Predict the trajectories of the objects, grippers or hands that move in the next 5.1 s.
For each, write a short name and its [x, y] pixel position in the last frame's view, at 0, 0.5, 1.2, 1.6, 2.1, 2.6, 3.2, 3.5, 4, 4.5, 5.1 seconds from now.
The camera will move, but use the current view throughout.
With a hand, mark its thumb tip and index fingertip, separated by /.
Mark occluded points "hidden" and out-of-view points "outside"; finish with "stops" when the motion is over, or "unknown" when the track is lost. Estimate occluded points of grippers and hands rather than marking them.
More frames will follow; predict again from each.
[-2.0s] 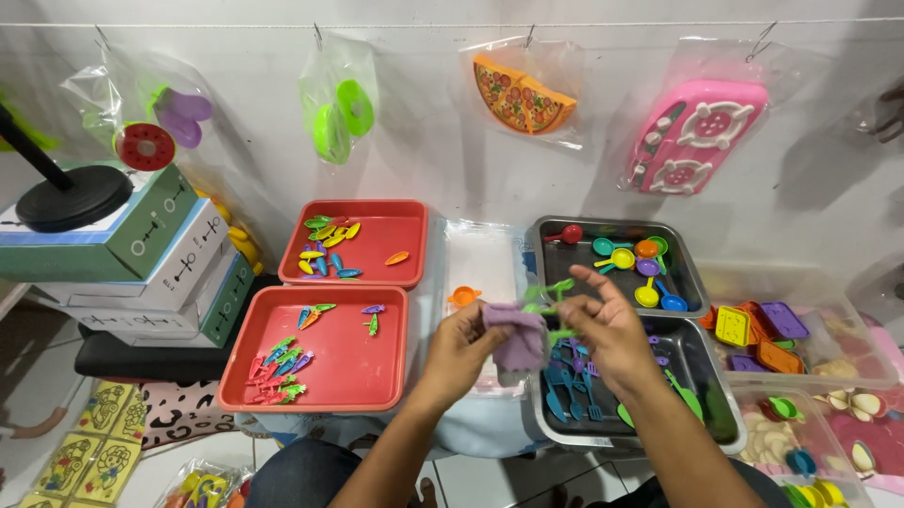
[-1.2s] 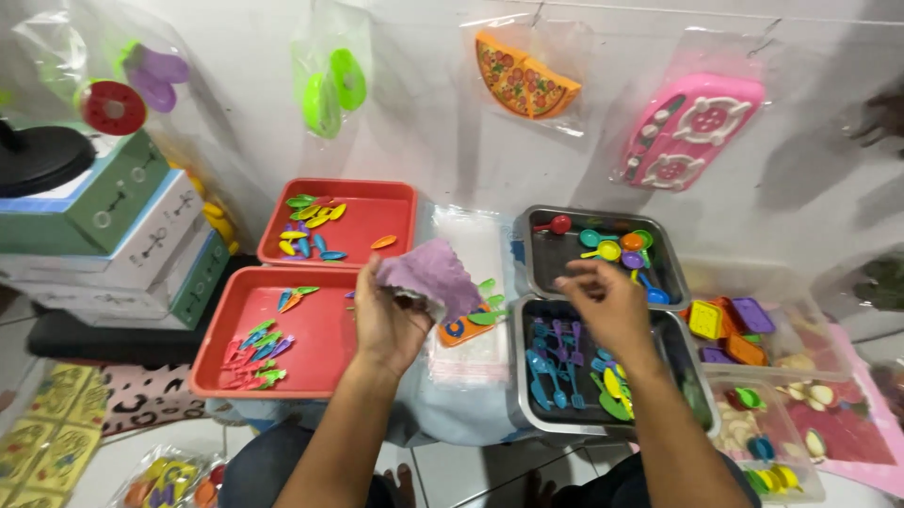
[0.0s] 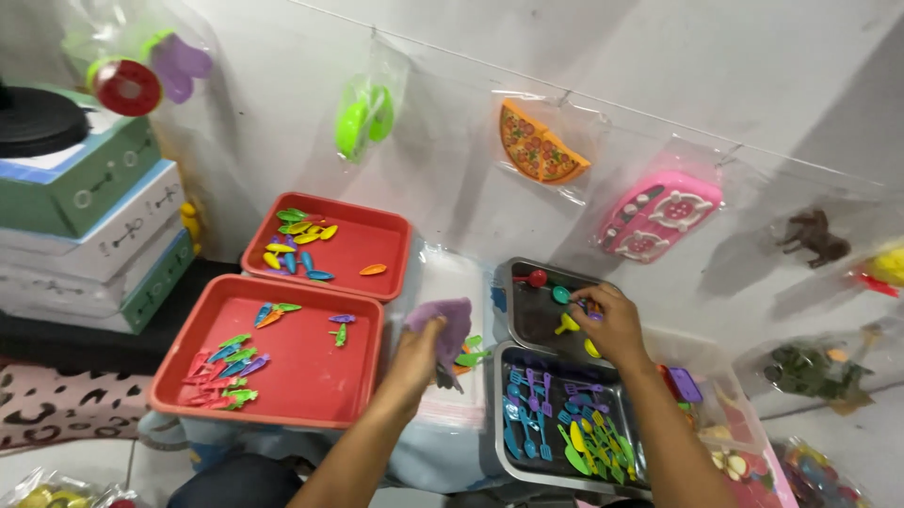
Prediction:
purple and white cloth: [442, 332] [491, 348] [509, 359] [518, 407] [509, 356] [499, 372] [500, 375] [516, 378] [477, 331] [436, 320] [503, 351]
teal toy pan: hidden [517, 327] hidden hidden [497, 347] hidden hidden hidden [556, 319] hidden hidden
left hand: [435, 322]/[446, 317] [494, 348]/[493, 345] [499, 354]/[507, 342] [508, 400]/[515, 387] [489, 363]/[504, 365] [494, 372]/[499, 368] [500, 362]/[505, 355] [510, 387]/[512, 357] [471, 325]/[479, 320] [426, 310]/[422, 304] [513, 349]/[486, 321]
right hand: [573, 311]/[575, 300] [525, 364]/[527, 343] [522, 373]/[518, 371] [538, 412]/[536, 414] [513, 387]/[511, 372] [508, 374]/[507, 363] [517, 386]/[511, 352] [532, 372]/[520, 353] [574, 320]/[572, 311] [508, 320]/[499, 326] [479, 386]/[508, 314]

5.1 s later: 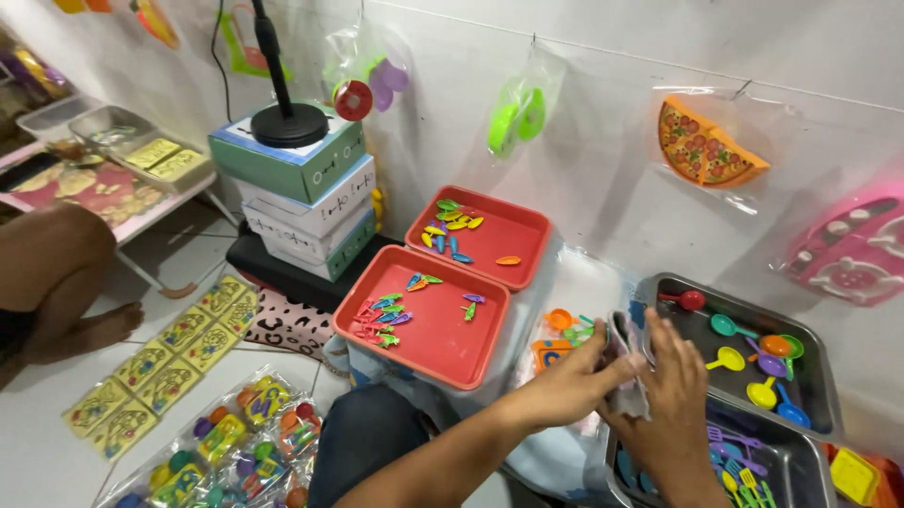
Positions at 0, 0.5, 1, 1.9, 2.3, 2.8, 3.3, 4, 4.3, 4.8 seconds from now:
purple and white cloth: [626, 364] [695, 349] [679, 353] [694, 357] [694, 349] [611, 406] [606, 396] [612, 403] [597, 395] [636, 382]
blue toy vegetables: [446, 244] hidden hidden [502, 218] [614, 366] hidden hidden hidden hidden [608, 391]
left hand: [632, 361]/[613, 330] [459, 231]/[461, 228] [446, 222]/[444, 226] [498, 228]/[504, 210] [608, 367]/[615, 365] [584, 385]/[604, 386] [579, 374]/[577, 396] [593, 365]/[578, 404] [574, 348]/[599, 368] [597, 399]/[619, 375]
right hand: [594, 395]/[637, 326] [720, 355]/[710, 345] [695, 360]/[675, 363] [710, 361]/[697, 346] [683, 377]/[683, 370] [625, 406]/[623, 368] [618, 413]/[614, 385] [617, 400]/[613, 389] [606, 401]/[608, 373] [651, 378]/[640, 364]

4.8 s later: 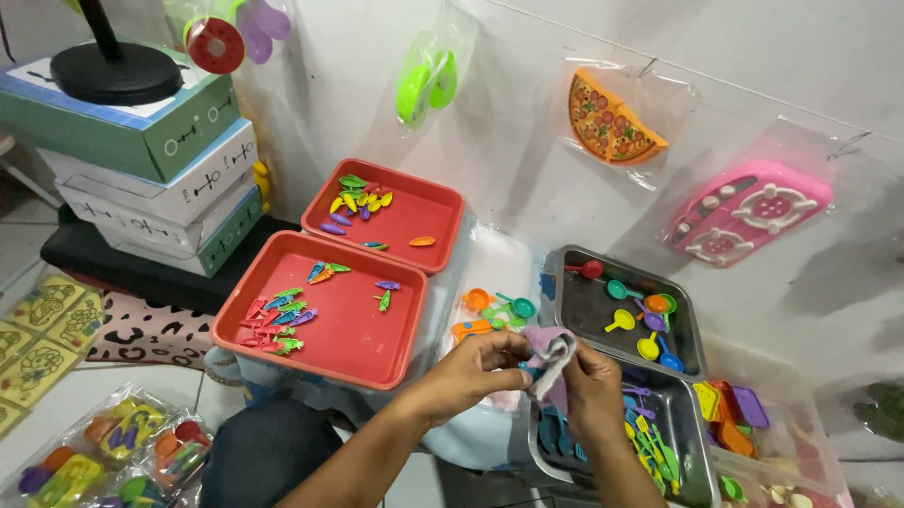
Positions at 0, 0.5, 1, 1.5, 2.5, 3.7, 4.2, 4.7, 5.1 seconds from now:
purple and white cloth: [548, 356] [576, 341] [542, 359] [538, 363] [547, 356] [549, 364] [602, 340] [609, 335] [614, 333]
blue toy vegetables: [530, 373] [511, 333] hidden hidden [524, 338] hidden [524, 343] [512, 335] [505, 330]
left hand: [522, 383]/[539, 355] [504, 337]/[505, 321] [507, 363]/[529, 327] [505, 369]/[528, 316] [504, 346]/[524, 313] [526, 382]/[546, 362] [527, 348]/[530, 328] [505, 326]/[502, 305] [317, 308]/[309, 294]
right hand: [561, 351]/[550, 339] [585, 350]/[582, 334] [544, 357]/[547, 338] [539, 365]/[544, 347] [550, 356]/[542, 350] [539, 367]/[551, 348] [626, 323]/[610, 331] [630, 324]/[622, 318] [628, 320]/[627, 313]

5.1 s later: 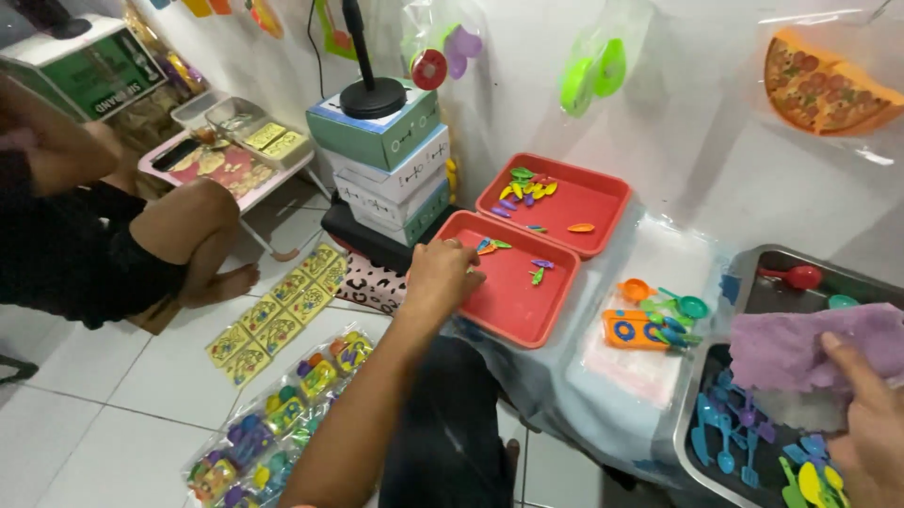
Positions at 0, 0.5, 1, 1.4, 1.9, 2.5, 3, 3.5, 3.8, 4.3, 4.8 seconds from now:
purple and white cloth: [812, 357] [778, 364] [769, 363] [763, 365] [713, 348] [675, 354] [681, 365] [675, 356] [679, 364] [680, 368] [684, 370]
green toy carrots: hidden hidden hidden [485, 239] [554, 278] [656, 337] hidden hidden hidden hidden hidden
left hand: [477, 276]/[472, 264] [466, 260]/[462, 264] [453, 265]/[455, 259] [479, 238]/[479, 236] [687, 349]/[692, 335] [656, 351]/[678, 333] [663, 357]/[687, 347] [656, 345]/[678, 337] [662, 356]/[688, 339] [665, 358]/[686, 347] [661, 356]/[681, 334]
right hand: [837, 343]/[838, 335] [794, 353]/[800, 344] [782, 355]/[780, 351] [790, 359]/[784, 354] [697, 356]/[701, 333] [689, 371]/[696, 338] [697, 368]/[699, 355] [693, 376]/[703, 346] [695, 364]/[702, 346] [695, 366]/[699, 357] [709, 373]/[716, 355]

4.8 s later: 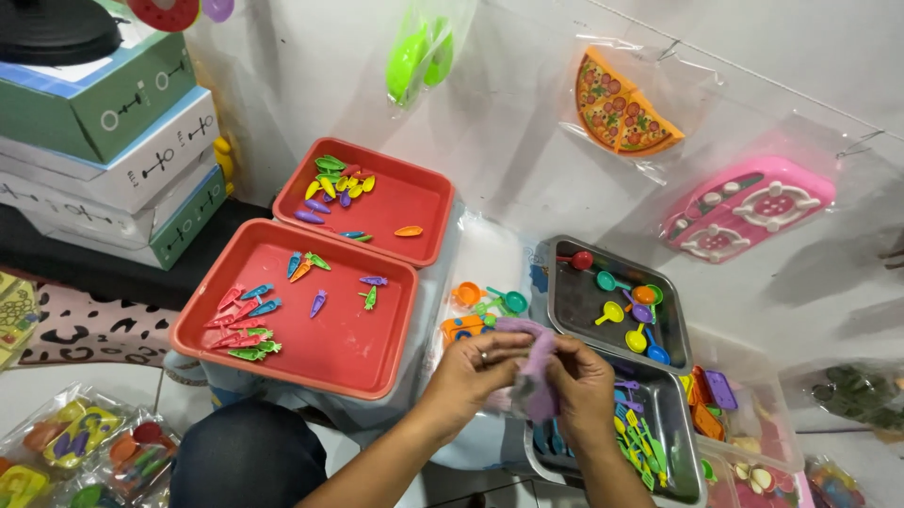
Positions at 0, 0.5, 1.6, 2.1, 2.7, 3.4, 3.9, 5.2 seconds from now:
purple and white cloth: [533, 370] [540, 346] [526, 367] [525, 368] [524, 368] [521, 368] [548, 339] [526, 345]
green toy carrots: hidden [493, 313] [534, 335] [532, 339] [536, 342] [523, 344] [487, 322] hidden
left hand: [521, 369]/[532, 340] [477, 323]/[476, 299] [483, 348]/[500, 303] [491, 361]/[508, 312] [509, 375]/[526, 320] [490, 372]/[515, 314] [501, 343]/[493, 310] [520, 329]/[530, 319]
right hand: [546, 362]/[549, 344] [571, 344]/[557, 341] [545, 353]/[542, 337] [547, 353]/[543, 337] [526, 366]/[544, 340] [538, 356]/[533, 340] [575, 336]/[550, 321] [554, 416]/[569, 320]

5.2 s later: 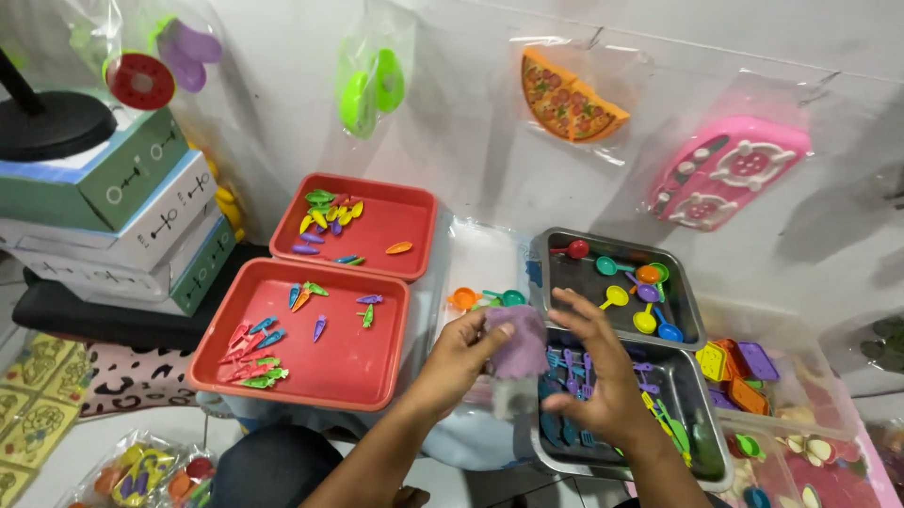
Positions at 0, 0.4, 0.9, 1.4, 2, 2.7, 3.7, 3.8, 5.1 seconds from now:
purple and white cloth: [516, 346] [529, 343] [538, 346] [525, 347] [530, 350] [535, 386] [525, 388] [527, 391] [549, 361]
left hand: [505, 332]/[518, 320] [516, 338]/[519, 297] [547, 371]/[533, 331] [510, 351]/[502, 291] [521, 356]/[520, 289] [536, 371]/[535, 361] [543, 387]/[537, 371] [540, 392]/[537, 376] [496, 365]/[497, 346]
right hand: [536, 410]/[545, 315] [514, 376]/[527, 343] [572, 333]/[562, 322] [540, 357]/[537, 337] [541, 358]/[545, 335] [549, 362]/[551, 346] [542, 377]/[542, 360] [539, 376]/[546, 358] [592, 353]/[581, 323]

